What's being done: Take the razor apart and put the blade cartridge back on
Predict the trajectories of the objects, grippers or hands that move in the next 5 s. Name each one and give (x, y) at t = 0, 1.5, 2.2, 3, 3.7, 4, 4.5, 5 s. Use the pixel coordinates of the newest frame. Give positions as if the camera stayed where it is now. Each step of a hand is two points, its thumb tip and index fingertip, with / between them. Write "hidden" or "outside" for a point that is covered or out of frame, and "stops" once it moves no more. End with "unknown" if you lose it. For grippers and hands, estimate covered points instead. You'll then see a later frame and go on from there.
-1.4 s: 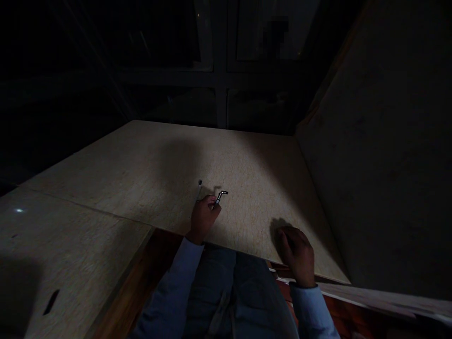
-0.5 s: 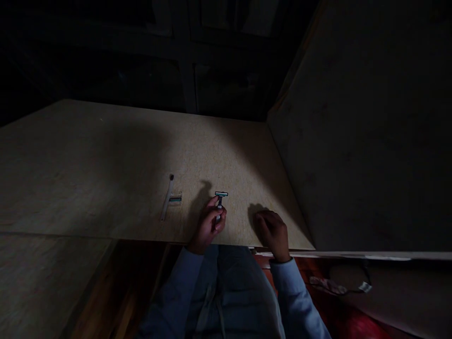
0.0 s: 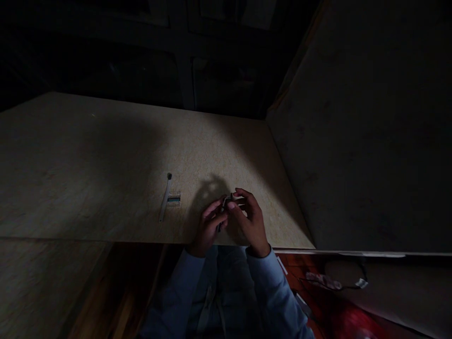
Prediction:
black and silver razor handle: (223, 212) (229, 223) (229, 224) (226, 223) (223, 219) (224, 220) (223, 218) (225, 215)
black and teal blade cartridge: (232, 197) (241, 213) (242, 214) (242, 211) (243, 210) (243, 212) (243, 213) (245, 209)
left hand: (229, 212)/(226, 199) (235, 216)/(234, 222) (236, 216)/(234, 223) (231, 213)/(228, 220) (225, 208)/(228, 211) (226, 208)/(228, 211) (225, 207)/(229, 209) (228, 208)/(230, 204)
right hand: (231, 203)/(234, 192) (246, 219)/(238, 207) (248, 220)/(239, 207) (249, 216)/(240, 206) (249, 214)/(240, 205) (247, 217)/(240, 206) (246, 220)/(240, 208) (250, 213)/(244, 205)

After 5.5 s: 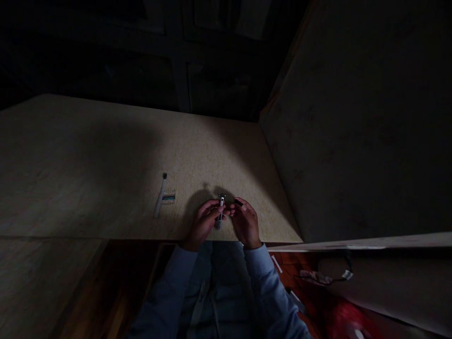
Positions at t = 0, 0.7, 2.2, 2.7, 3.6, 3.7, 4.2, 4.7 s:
black and silver razor handle: (220, 213) (219, 212) (232, 204) (223, 203) (217, 204) stops
black and teal blade cartridge: (238, 203) (238, 203) (266, 206) (264, 204) (250, 204) (249, 204) (247, 204) (242, 203)
white toothbrush with dark bristles: (160, 196) (160, 196) (160, 196) (160, 196) (162, 191) (161, 193) (158, 199) (181, 203)
left hand: (224, 207)/(222, 204) (222, 206)/(221, 203) (235, 196)/(229, 196) (225, 194)/(226, 194) (168, 199)/(164, 194) (166, 201)/(160, 198) (154, 211)/(157, 209) (178, 217)/(178, 206)
right hand: (242, 207)/(237, 199) (242, 207)/(237, 200) (271, 210)/(263, 203) (270, 209)/(262, 202) (253, 207)/(248, 201) (253, 206)/(248, 201) (251, 207)/(247, 201) (247, 208)/(242, 202)

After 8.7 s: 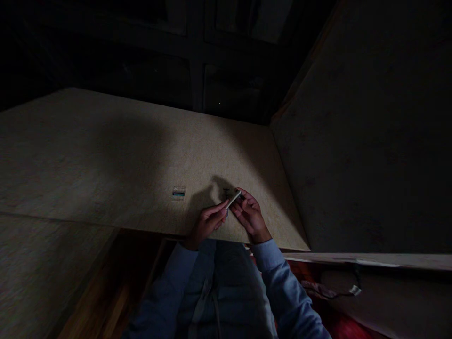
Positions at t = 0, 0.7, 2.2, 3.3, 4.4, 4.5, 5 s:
black and teal blade cartridge: (239, 197) (238, 198) (237, 196) (228, 199) (219, 209) (220, 209) (229, 203)
white toothbrush with dark bristles: (228, 205) (226, 202) (227, 203) (214, 197) (209, 201) (210, 201) (214, 205)
left hand: (226, 209)/(230, 200) (225, 208)/(227, 197) (225, 209)/(227, 199) (225, 201)/(218, 212) (218, 201)/(217, 209) (218, 201)/(219, 209) (214, 199)/(225, 206)
right hand: (243, 202)/(237, 191) (241, 202)/(235, 192) (241, 200)/(235, 191) (223, 208)/(227, 195) (219, 219)/(219, 203) (219, 220)/(218, 203) (228, 212)/(229, 197)

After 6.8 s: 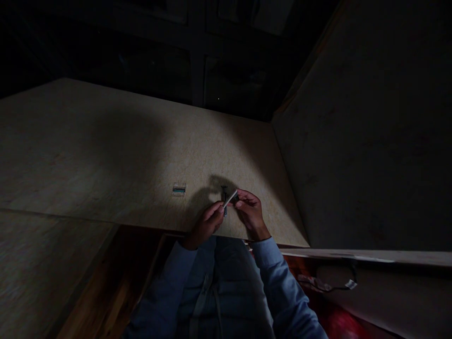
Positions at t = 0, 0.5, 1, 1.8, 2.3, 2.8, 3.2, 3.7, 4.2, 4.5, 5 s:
black and teal blade cartridge: (235, 198) (236, 198) (236, 199) (237, 198) (237, 198) (237, 197) (238, 195) (239, 194) (257, 200) (271, 205) (290, 215)
white toothbrush with dark bristles: (226, 204) (227, 208) (225, 204) (228, 208) (219, 201) (212, 197) stops
left hand: (225, 207)/(231, 207) (226, 210)/(233, 213) (225, 206)/(230, 209) (224, 212)/(232, 213) (218, 205)/(224, 208) (216, 202)/(221, 204) (221, 204)/(222, 205) (221, 203)/(225, 203) (219, 201)/(225, 197) stops
right hand: (235, 204)/(236, 192) (237, 202)/(237, 191) (240, 205)/(237, 194) (237, 203)/(236, 191) (240, 203)/(237, 192) (239, 206)/(235, 192) (238, 204)/(237, 190) (237, 202)/(238, 189) (253, 207)/(256, 194) (266, 212)/(270, 201) (287, 219)/(283, 209)

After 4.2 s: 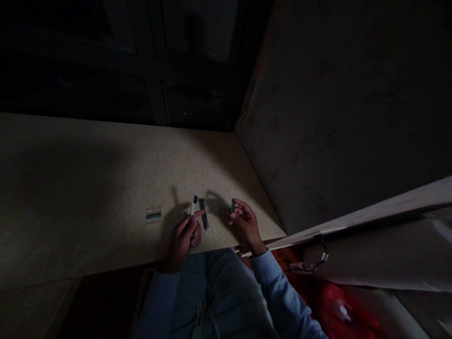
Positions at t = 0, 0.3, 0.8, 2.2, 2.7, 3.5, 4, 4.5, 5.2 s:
black and teal blade cartridge: (232, 206) (246, 207) (266, 212) stops
white toothbrush with dark bristles: (193, 212) (191, 212) (190, 213) (190, 218) (187, 226) (185, 226) (237, 212) (258, 214) (259, 212)
left hand: (198, 217)/(204, 211) (197, 217)/(203, 212) (196, 218)/(202, 214) (194, 218)/(203, 213) (189, 218)/(201, 217) (183, 219)/(197, 219) (193, 218)/(200, 216) (196, 219)/(201, 217) (198, 219)/(201, 218)
right hand: (231, 214)/(232, 201) (244, 215)/(246, 204) (264, 216)/(260, 208) (243, 236)/(236, 232) (216, 240)/(208, 236) (191, 243)/(185, 244) (238, 223)/(237, 227) (265, 223)/(263, 226) (255, 227)/(251, 229)

